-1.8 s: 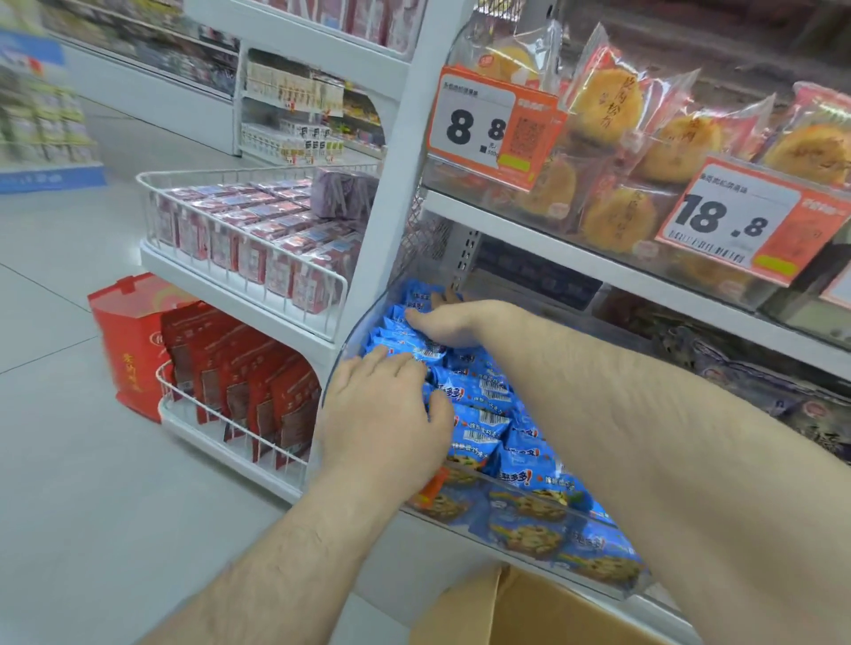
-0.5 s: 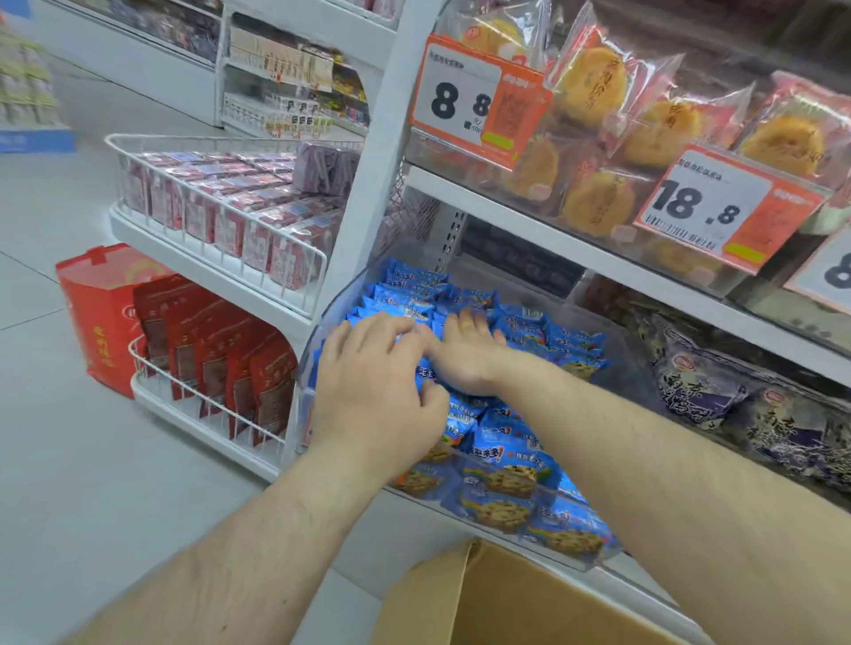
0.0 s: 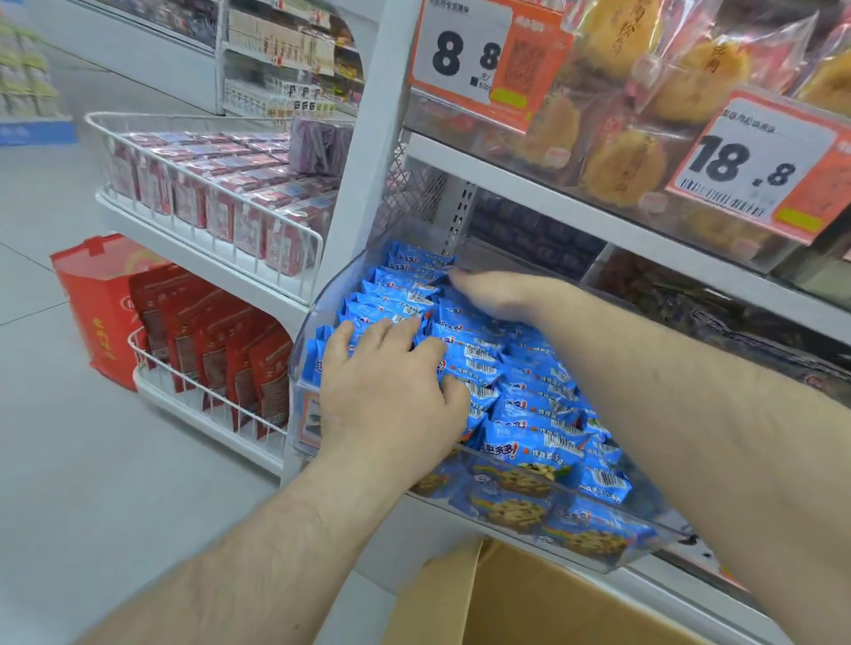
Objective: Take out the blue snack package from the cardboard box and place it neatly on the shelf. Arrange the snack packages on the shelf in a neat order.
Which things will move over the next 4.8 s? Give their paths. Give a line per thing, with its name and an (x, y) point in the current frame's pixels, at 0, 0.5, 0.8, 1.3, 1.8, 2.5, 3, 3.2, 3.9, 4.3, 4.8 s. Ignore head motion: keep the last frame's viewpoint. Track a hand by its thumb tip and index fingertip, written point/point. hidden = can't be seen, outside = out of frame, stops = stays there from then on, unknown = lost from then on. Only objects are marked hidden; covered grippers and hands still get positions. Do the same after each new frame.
clear plastic bin of blue cookie packs: (472, 392) (472, 392) (472, 392) (472, 392) (472, 392) (479, 386) (492, 346) (485, 347) (484, 346) (468, 338) (468, 338)
left hand: (442, 379)/(431, 368) (443, 378)/(430, 366) (447, 368)/(438, 341) (555, 410)/(539, 376) (545, 417)/(533, 375) (465, 454)/(421, 477) (461, 400)/(447, 400) (467, 394)/(455, 395) (515, 405)/(480, 408) (674, 535)/(675, 533) (752, 468)/(749, 420)
right hand: (451, 269)/(468, 278) (486, 314)/(518, 319) (487, 352)/(525, 333) (550, 299)/(579, 307) (589, 323)/(560, 363) (555, 506)/(598, 502) (554, 414)/(598, 415) (546, 418)/(584, 419) (543, 472)/(575, 461) (837, 588)/outside (802, 448)/(823, 418)

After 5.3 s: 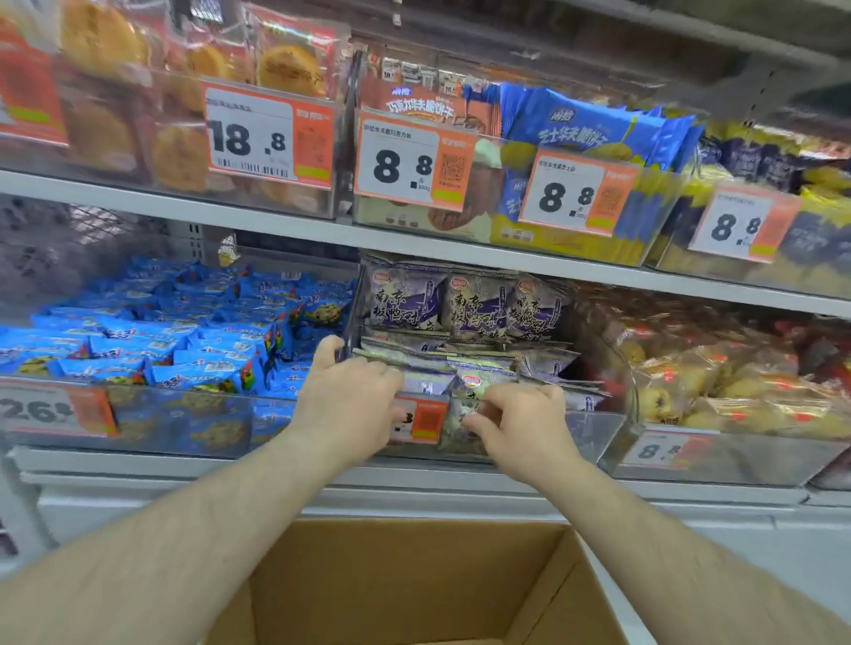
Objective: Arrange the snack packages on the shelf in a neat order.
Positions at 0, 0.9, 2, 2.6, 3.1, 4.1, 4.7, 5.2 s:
clear plastic bin of purple snack packs: (472, 372) (478, 413) stops
purple and silver snack pack: (536, 309) (536, 309) (543, 322) (550, 328) (553, 335) (444, 313) (456, 311) (575, 348)
purple and silver snack pack: (477, 305) (477, 305) (477, 305) (491, 317) (508, 342) stops
left hand: (403, 404)/(385, 400) (428, 349)/(428, 302) (460, 343)/(445, 272) (524, 373)/(513, 315) (541, 351)/(543, 330) (432, 341)/(429, 342) (443, 339)/(444, 328) (563, 357)/(554, 340)
right hand: (462, 410)/(495, 424) (479, 358)/(483, 299) (548, 317)/(547, 300) (584, 343)/(575, 337) (664, 318)/(643, 313) (542, 333)/(554, 300) (562, 337)/(526, 298) (574, 382)/(585, 295)

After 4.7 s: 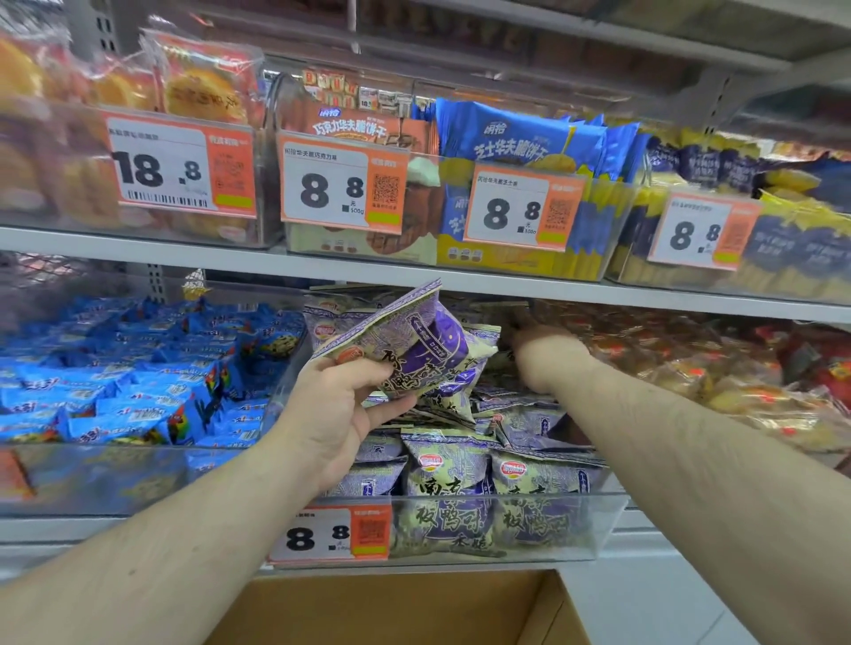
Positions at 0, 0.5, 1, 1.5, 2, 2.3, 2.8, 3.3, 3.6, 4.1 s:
clear plastic bin of purple snack packs: (439, 450) (439, 450) (439, 450) (439, 450) (439, 450) (440, 433) (440, 427) (437, 402) (435, 409) (435, 415)
purple and silver snack pack: (399, 340) (529, 378) (533, 354) (504, 343) (523, 350) (519, 354) stops
purple and silver snack pack: (461, 370) (461, 370) (470, 354) (449, 346) (447, 345) (451, 350) (440, 347) stops
left hand: (390, 371)/(391, 359) (518, 385)/(506, 366) (471, 382)/(480, 333) (460, 388)/(453, 288) (464, 394)/(448, 331) (460, 392)/(452, 339) (382, 516)/(378, 478) (394, 455)/(387, 422) (397, 455)/(387, 429) (434, 391)/(417, 339)
right hand: (532, 358)/(494, 318) (529, 413)/(534, 317) (575, 358)/(577, 360) (525, 347)/(515, 342) (454, 386)/(461, 337) (448, 386)/(462, 347) (466, 517)/(507, 506) (459, 443)/(494, 446) (457, 456)/(491, 459) (439, 383)/(456, 335)

